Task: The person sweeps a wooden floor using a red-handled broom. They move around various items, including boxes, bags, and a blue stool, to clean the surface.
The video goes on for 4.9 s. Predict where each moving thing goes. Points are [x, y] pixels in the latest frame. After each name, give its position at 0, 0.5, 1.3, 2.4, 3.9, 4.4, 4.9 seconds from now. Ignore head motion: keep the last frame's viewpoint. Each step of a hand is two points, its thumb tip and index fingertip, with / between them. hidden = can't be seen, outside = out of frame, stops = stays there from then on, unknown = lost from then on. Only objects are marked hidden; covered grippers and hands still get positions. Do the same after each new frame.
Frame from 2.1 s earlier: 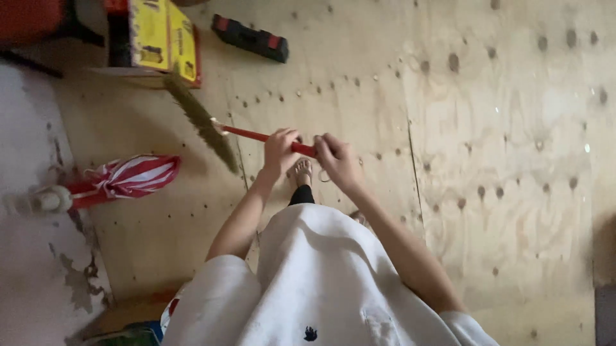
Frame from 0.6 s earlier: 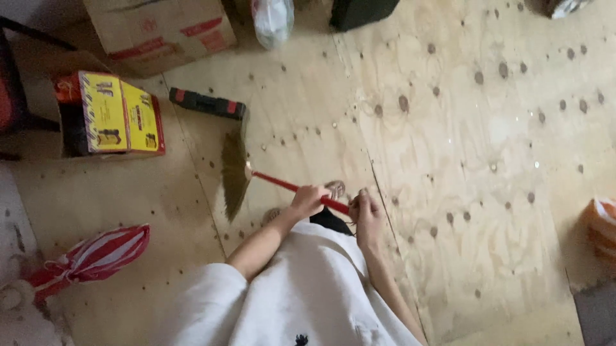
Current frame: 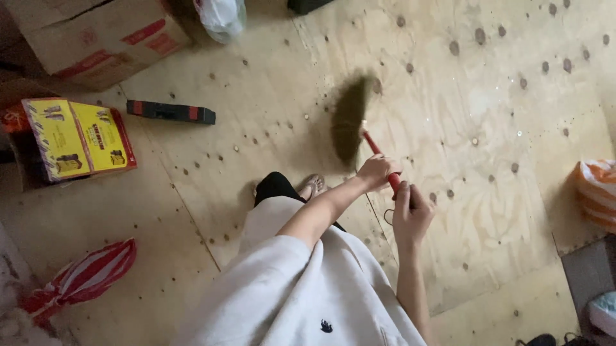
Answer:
red-handled straw broom: [368, 138] [298, 78] [132, 15] outside outside [446, 42] outside
left hand: [393, 179]/[397, 174] [345, 109]/[342, 113] [216, 51]/[216, 47] [296, 54]/[301, 51] [401, 75]/[400, 73] [419, 105]/[425, 104] [471, 40]/[472, 37]
right hand: [406, 185]/[396, 205] [318, 126]/[332, 152] [192, 8]/[203, 28] outside [477, 33]/[461, 52] [465, 51]/[458, 71] outside

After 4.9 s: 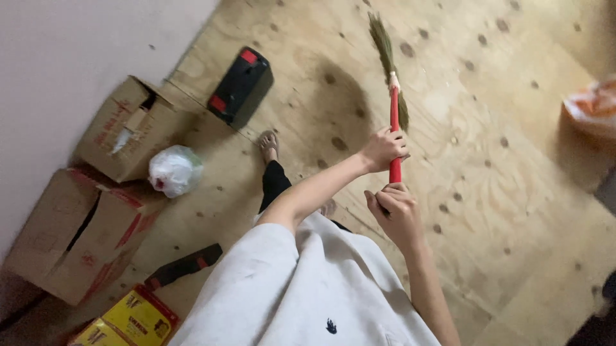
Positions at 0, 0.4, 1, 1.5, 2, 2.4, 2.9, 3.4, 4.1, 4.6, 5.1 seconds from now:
red-handled straw broom: [395, 101] outside [186, 36] outside outside outside outside outside [387, 83] [378, 146] [501, 10]
left hand: [402, 155]/[401, 154] [300, 72]/[311, 56] [244, 73]/[244, 69] [300, 9]/[299, 3] [381, 29]/[387, 26] outside outside outside [333, 143]/[334, 134] [321, 159]/[324, 159] [437, 61]/[435, 64]
right hand: [368, 191]/[383, 212] [319, 70]/[304, 95] [227, 30]/[234, 54] outside outside outside outside outside [418, 47]/[393, 58] [366, 127]/[366, 144] [500, 5]/outside

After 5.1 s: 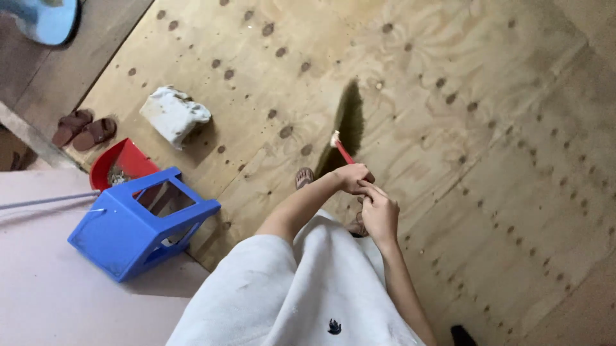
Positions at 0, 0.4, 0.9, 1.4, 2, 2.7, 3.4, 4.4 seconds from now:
red-handled straw broom: [341, 148] [288, 95] [420, 133] [382, 108] [474, 107] [503, 44] outside outside
left hand: [367, 191]/[366, 189] [341, 160]/[344, 162] [455, 214]/[449, 202] [411, 164]/[402, 156] [516, 190]/[517, 187] [525, 99]/[508, 99] outside outside
right hand: [370, 197]/[353, 193] [351, 178]/[334, 173] [458, 220]/[446, 196] [422, 160]/[412, 151] [611, 218]/[596, 210] [567, 65]/[554, 66] outside outside

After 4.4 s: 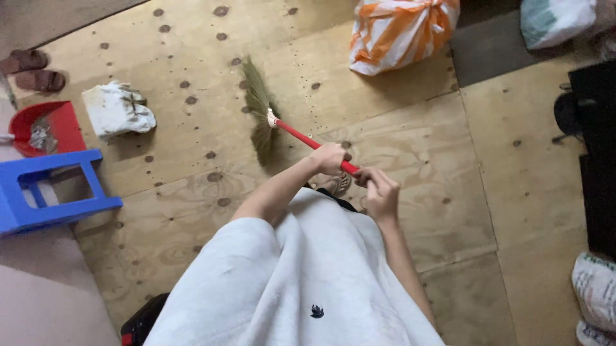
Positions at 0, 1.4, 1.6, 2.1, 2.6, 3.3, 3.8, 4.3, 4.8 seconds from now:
red-handled straw broom: [287, 129] outside outside outside outside outside outside outside [221, 27]
left hand: [343, 171]/[345, 165] [305, 35]/[303, 29] [331, 9]/outside outside outside outside outside outside outside
right hand: [372, 180]/[360, 185] outside outside outside outside outside outside outside outside

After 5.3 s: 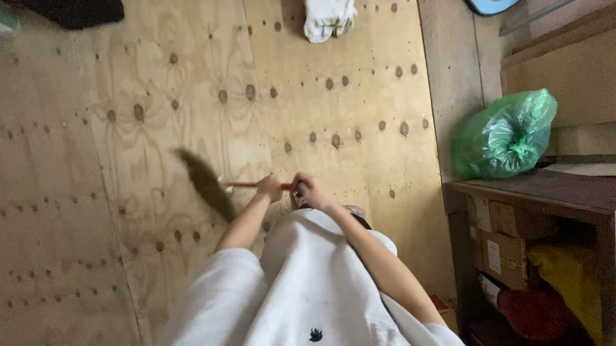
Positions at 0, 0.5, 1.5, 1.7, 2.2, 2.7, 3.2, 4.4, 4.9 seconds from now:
red-handled straw broom: [237, 185] [349, 119] outside outside outside [270, 15] [200, 70] [285, 53] [215, 135]
stained white cloth-covered block: [328, 16] [328, 16] [328, 16] [328, 16] outside outside [126, 35] [165, 62] [165, 62]
left hand: [283, 187]/[284, 191] [387, 156]/[388, 157] [314, 82]/[306, 84] [265, 145]/[263, 147] [289, 200]/[289, 204] [278, 215]/[280, 214] [255, 227]/[261, 227] [235, 213]/[237, 211] [284, 159]/[289, 152]
right hand: [303, 184]/[296, 187] [409, 167]/[396, 167] [451, 68]/[453, 70] [443, 45]/[450, 44] [392, 54]/[398, 49] [319, 80]/[323, 74] [256, 117]/[265, 113] [318, 93]/[320, 92] [278, 140]/[281, 137]

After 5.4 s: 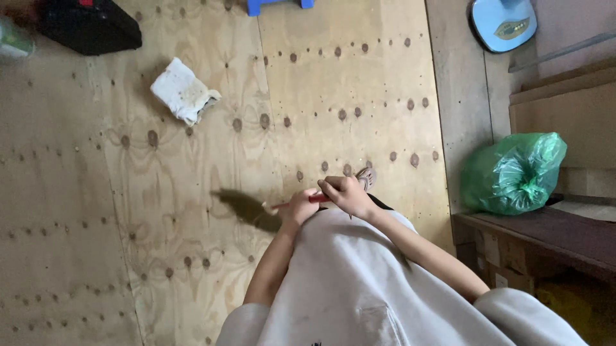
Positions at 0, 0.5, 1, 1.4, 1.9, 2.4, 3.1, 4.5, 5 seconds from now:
red-handled straw broom: [277, 207] [351, 108] [317, 173] [376, 128] [434, 79] [520, 155] [430, 15] outside [367, 14]
left hand: [320, 195]/[318, 200] [377, 137]/[371, 141] [358, 175]/[354, 172] [385, 129]/[383, 130] [447, 124]/[446, 126] [495, 198]/[499, 195] [425, 95]/[425, 94] [416, 3]/[409, 10] [388, 36]/[382, 44]
right hand: [324, 186]/[327, 198] [382, 156]/[385, 165] [408, 150]/[402, 159] [425, 110]/[426, 122] [520, 136]/[525, 150] [569, 156]/[564, 178] [495, 63]/[479, 75] outside outside

